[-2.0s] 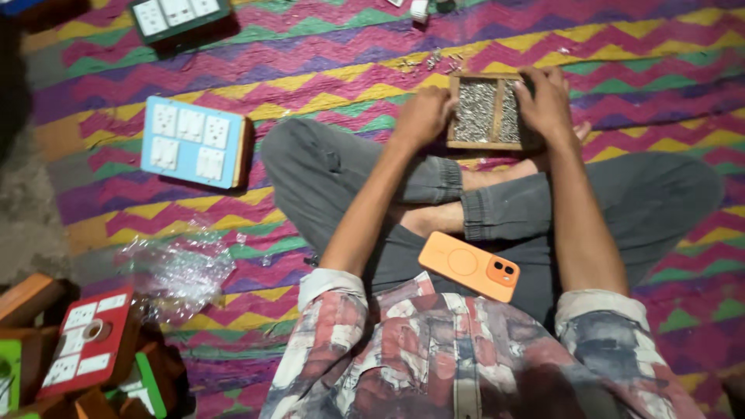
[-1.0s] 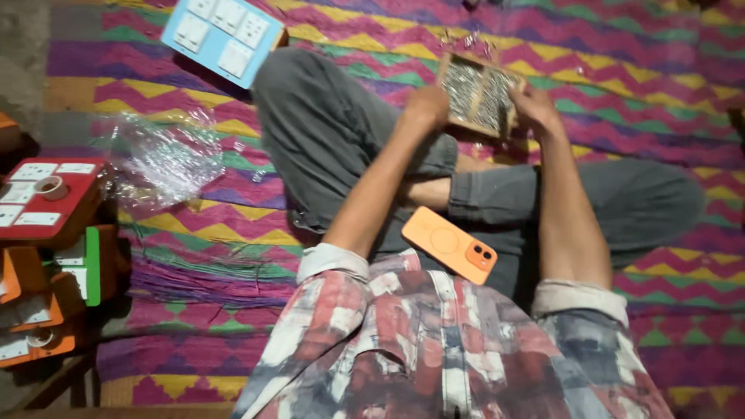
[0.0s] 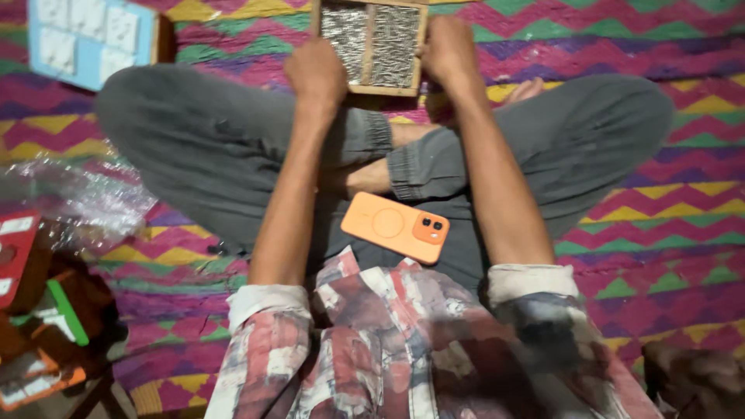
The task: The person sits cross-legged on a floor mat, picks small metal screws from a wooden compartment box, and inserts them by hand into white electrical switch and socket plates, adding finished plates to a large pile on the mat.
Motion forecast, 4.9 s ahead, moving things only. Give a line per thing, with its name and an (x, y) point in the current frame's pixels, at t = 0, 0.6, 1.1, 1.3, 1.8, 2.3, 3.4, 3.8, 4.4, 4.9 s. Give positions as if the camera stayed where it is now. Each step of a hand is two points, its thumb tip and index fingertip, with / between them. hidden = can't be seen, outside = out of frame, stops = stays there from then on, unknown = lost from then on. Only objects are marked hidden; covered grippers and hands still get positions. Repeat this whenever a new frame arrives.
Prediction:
left hand: (327, 56)/(324, 55) (328, 43)/(310, 52) (335, 49)/(326, 64) (321, 22)/(317, 42) (353, 111)/(342, 113) (365, 59)/(360, 56) (384, 41)/(382, 33) (384, 44)/(383, 42) stops
right hand: (417, 42)/(419, 30) (430, 54)/(431, 42) (462, 62)/(457, 49) (431, 5)/outside unknown

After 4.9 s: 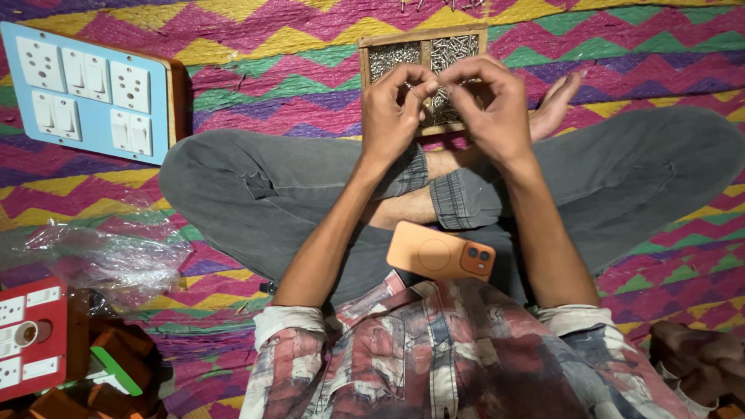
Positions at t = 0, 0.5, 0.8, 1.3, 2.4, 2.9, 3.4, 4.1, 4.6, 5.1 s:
small metal screw: (439, 80) (442, 78) (440, 78) (439, 78) (426, 80) hidden hidden (442, 110) (447, 121) (480, 95)
left hand: (433, 81)/(432, 81) (432, 79)/(433, 80) (432, 79)/(431, 80) (431, 79)/(431, 78) (422, 70)/(423, 87) (407, 63)/(409, 95) (406, 66)/(415, 89) (439, 108)/(431, 114) (448, 128)/(433, 123) (429, 103)/(428, 103)
right hand: (448, 83)/(445, 73) (456, 80)/(453, 71) (447, 80)/(445, 72) (458, 76)/(456, 64) (432, 86)/(437, 77) (437, 82)/(442, 73) (431, 89)/(433, 69) (443, 110)/(446, 100) (444, 125)/(447, 113) (473, 95)/(480, 95)

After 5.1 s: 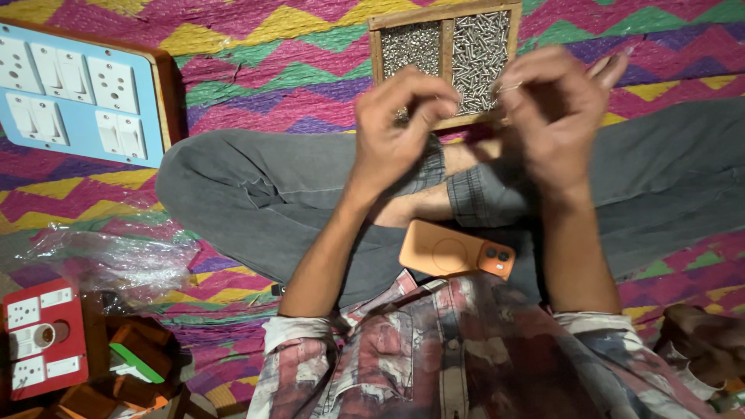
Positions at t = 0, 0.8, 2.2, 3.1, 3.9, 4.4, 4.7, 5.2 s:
left hand: (449, 99)/(448, 98) (375, 22)/(389, 46) (433, 16)/(427, 7) (447, 51)/(449, 43) (440, 38)/(445, 41) (443, 41)/(445, 47) (448, 28)/(451, 33) outside
right hand: (501, 87)/(509, 87) (476, 72)/(495, 69) outside (471, 44)/(470, 43) (459, 46)/(457, 31) (461, 48)/(458, 33) (475, 31)/(472, 16) outside

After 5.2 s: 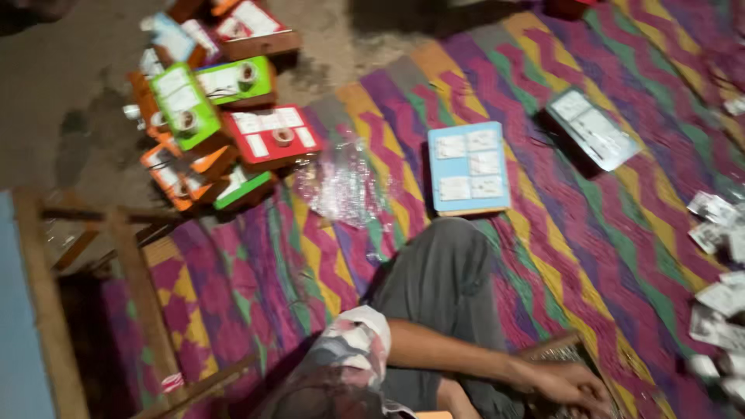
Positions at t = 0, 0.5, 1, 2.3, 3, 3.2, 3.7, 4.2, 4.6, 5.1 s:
left hand: (611, 408)/(615, 413) outside outside outside (585, 412)/outside (584, 408)/(578, 415) (584, 403)/(577, 409) (581, 406)/(577, 411) (580, 399)/(573, 407) (593, 403)/(566, 412)
right hand: (610, 371)/(614, 366) (624, 394)/(634, 388) outside outside outside/(589, 418) outside/(588, 418) (588, 418)/(581, 406) outside/(593, 417) outside outside

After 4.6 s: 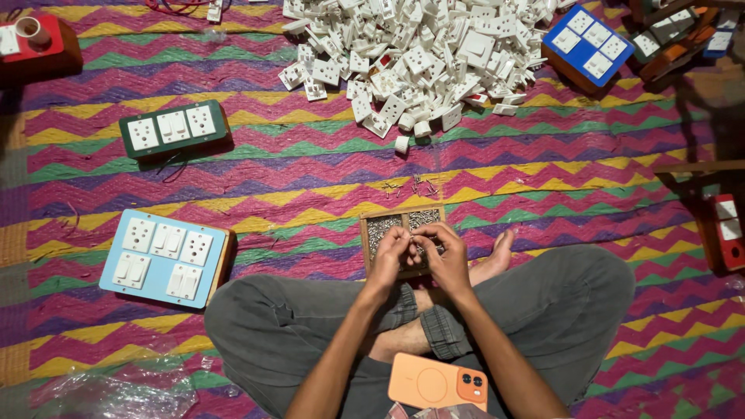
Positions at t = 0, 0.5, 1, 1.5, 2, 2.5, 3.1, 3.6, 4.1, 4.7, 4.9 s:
left hand: (405, 233)/(410, 240) (406, 229)/(411, 249) (419, 237)/(418, 252) (414, 237)/(411, 237) (414, 240)/(415, 243) (408, 223)/(404, 234) (372, 201)/(374, 216) (410, 230)/(408, 223) (412, 235)/(404, 230) (409, 226)/(399, 226) (408, 226)/(399, 225)
right hand: (419, 238)/(417, 233) (416, 242)/(416, 236) (428, 247)/(428, 241) (422, 245)/(422, 235) (422, 253)/(427, 248) (414, 241)/(415, 230) (394, 245)/(397, 236) (414, 226)/(407, 220) (413, 230)/(409, 223) (434, 234)/(431, 231) (435, 234)/(430, 231)

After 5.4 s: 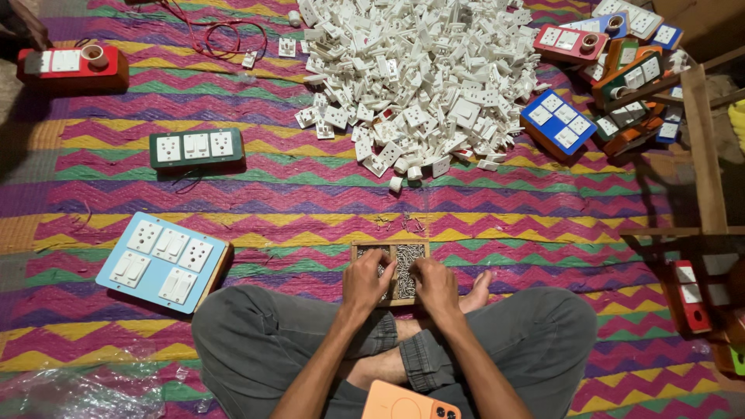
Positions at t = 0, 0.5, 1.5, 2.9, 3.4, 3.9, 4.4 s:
left hand: (393, 263)/(386, 263) (394, 264)/(386, 264) (392, 271)/(381, 270) (390, 262)/(382, 262) (399, 269)/(392, 265) (400, 274)/(401, 264) (393, 279)/(398, 275)
right hand: (417, 274)/(413, 269) (415, 275)/(413, 269) (421, 262)/(425, 253) (404, 214)/(405, 209) (416, 256)/(419, 248) (404, 271)/(405, 264) (402, 278)/(399, 269)

